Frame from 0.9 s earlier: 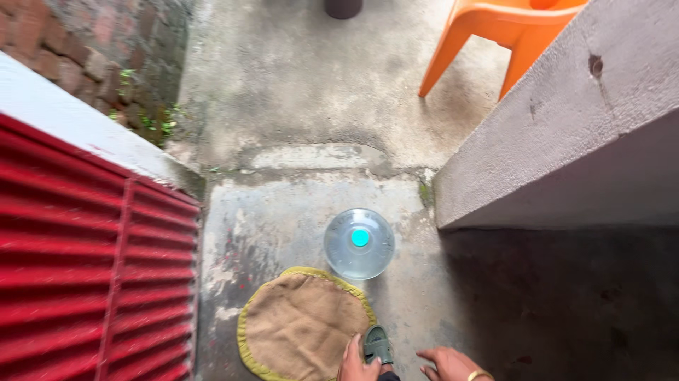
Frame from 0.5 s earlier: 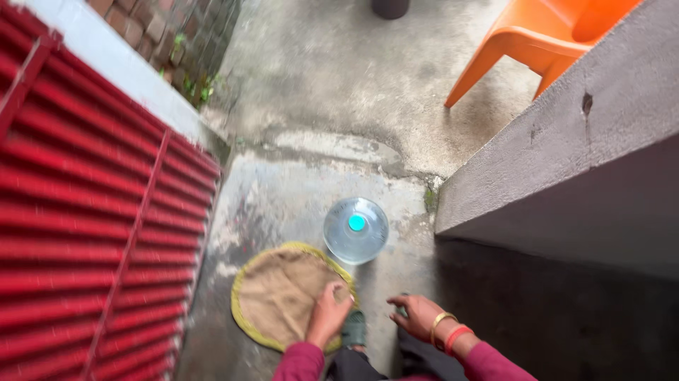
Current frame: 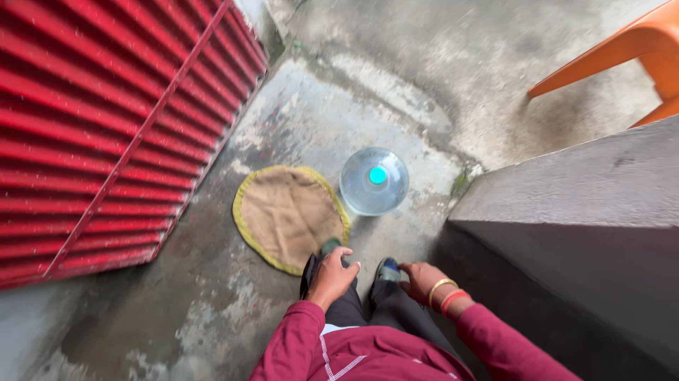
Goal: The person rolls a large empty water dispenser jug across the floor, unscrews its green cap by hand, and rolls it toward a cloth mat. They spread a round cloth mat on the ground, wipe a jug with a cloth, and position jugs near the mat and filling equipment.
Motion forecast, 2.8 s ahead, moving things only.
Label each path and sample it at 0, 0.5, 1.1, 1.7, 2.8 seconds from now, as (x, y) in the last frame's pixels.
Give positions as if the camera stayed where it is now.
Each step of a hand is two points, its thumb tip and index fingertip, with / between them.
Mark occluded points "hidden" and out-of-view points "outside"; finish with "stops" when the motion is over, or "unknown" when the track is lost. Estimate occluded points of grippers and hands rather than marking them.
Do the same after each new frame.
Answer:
large clear water jug with green cap: (375, 182) (375, 182) (376, 187) (374, 145) (354, 106)
left hand: (358, 263)/(347, 251) (339, 243)/(333, 238) (335, 216)/(329, 217) (368, 202)/(362, 200) (332, 220)/(327, 217)
right hand: (400, 285)/(399, 267) (393, 223)/(390, 209) (406, 197)/(377, 189) (404, 159)/(409, 159) (372, 182)/(373, 171)

